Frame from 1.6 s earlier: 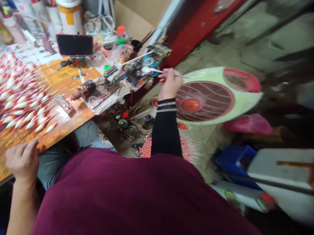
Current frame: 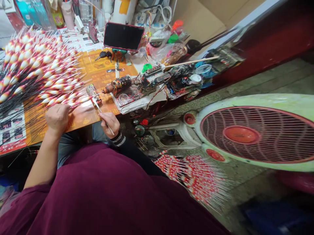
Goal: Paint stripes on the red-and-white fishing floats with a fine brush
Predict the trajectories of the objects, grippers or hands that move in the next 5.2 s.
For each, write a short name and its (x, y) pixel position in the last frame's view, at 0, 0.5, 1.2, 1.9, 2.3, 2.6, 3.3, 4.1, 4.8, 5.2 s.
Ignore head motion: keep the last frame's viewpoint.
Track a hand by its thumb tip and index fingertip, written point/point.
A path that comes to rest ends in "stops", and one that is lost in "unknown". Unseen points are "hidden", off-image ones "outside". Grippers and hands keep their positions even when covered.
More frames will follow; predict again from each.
red-and-white fishing float: hidden hidden hidden hidden (68, 113) (68, 113) (82, 100) stops
left hand: (69, 107)/(69, 110) (69, 107)/(69, 110) (70, 107)/(69, 110) (67, 107)/(68, 110) (57, 119)/(55, 119) (53, 122)/(52, 124) (64, 108)/(64, 110) (68, 109)/(68, 110) stops

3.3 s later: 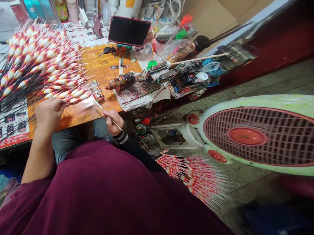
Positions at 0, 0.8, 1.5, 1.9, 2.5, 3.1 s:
red-and-white fishing float: (84, 96) (87, 96) (87, 96) (87, 96) (86, 96) (86, 90)
left hand: (66, 103)/(66, 105) (70, 104)/(70, 106) (71, 104)/(69, 107) (70, 104)/(69, 107) (71, 104)/(69, 107) (73, 101)/(73, 104)

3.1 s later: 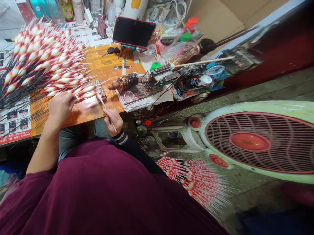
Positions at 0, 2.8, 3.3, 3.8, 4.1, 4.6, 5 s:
fine paint brush: (107, 112) (244, 78) (241, 87) (148, 111) (109, 114) (106, 113) (105, 112)
right hand: (106, 116)/(102, 110) (260, 68)/(235, 75) (255, 82)/(234, 82) (146, 113)/(140, 107) (108, 116)/(101, 113) (104, 117)/(100, 110) (103, 118)/(99, 111)

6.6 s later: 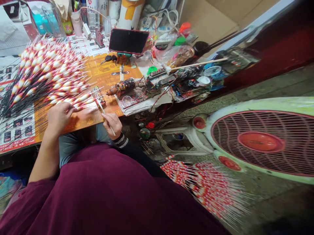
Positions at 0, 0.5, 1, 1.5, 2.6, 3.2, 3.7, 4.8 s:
fine paint brush: (105, 117) (108, 120) (108, 121) (110, 121) (106, 117) (106, 117) (105, 117) (109, 121)
red-and-white fishing float: (89, 100) (71, 95) hidden hidden hidden hidden hidden hidden
red-and-white fishing float: hidden hidden (77, 109) (86, 104) (89, 100) (89, 100) (89, 101) (70, 106)
left hand: (73, 109)/(73, 111) (56, 107)/(57, 111) (61, 114)/(59, 115) (63, 112)/(61, 114) (69, 109)/(68, 113) (70, 109)/(68, 112) (70, 109)/(69, 112) (50, 114)/(54, 116)

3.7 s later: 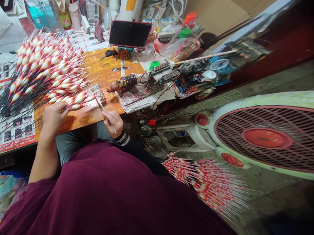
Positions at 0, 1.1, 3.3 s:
fine paint brush: (106, 115) (109, 119) (111, 121)
red-and-white fishing float: (89, 99) (70, 104) hidden
left hand: (70, 108)/(68, 111) (49, 113)/(53, 114) outside
right hand: (105, 119)/(100, 113) (109, 122)/(104, 118) (110, 123)/(106, 120)

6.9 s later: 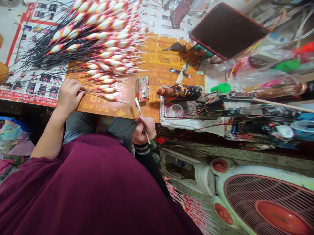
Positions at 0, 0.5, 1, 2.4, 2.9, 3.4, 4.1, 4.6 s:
left hand: (84, 90)/(84, 91) (81, 84)/(82, 84) (85, 87)/(82, 91) (87, 93)/(87, 95) stops

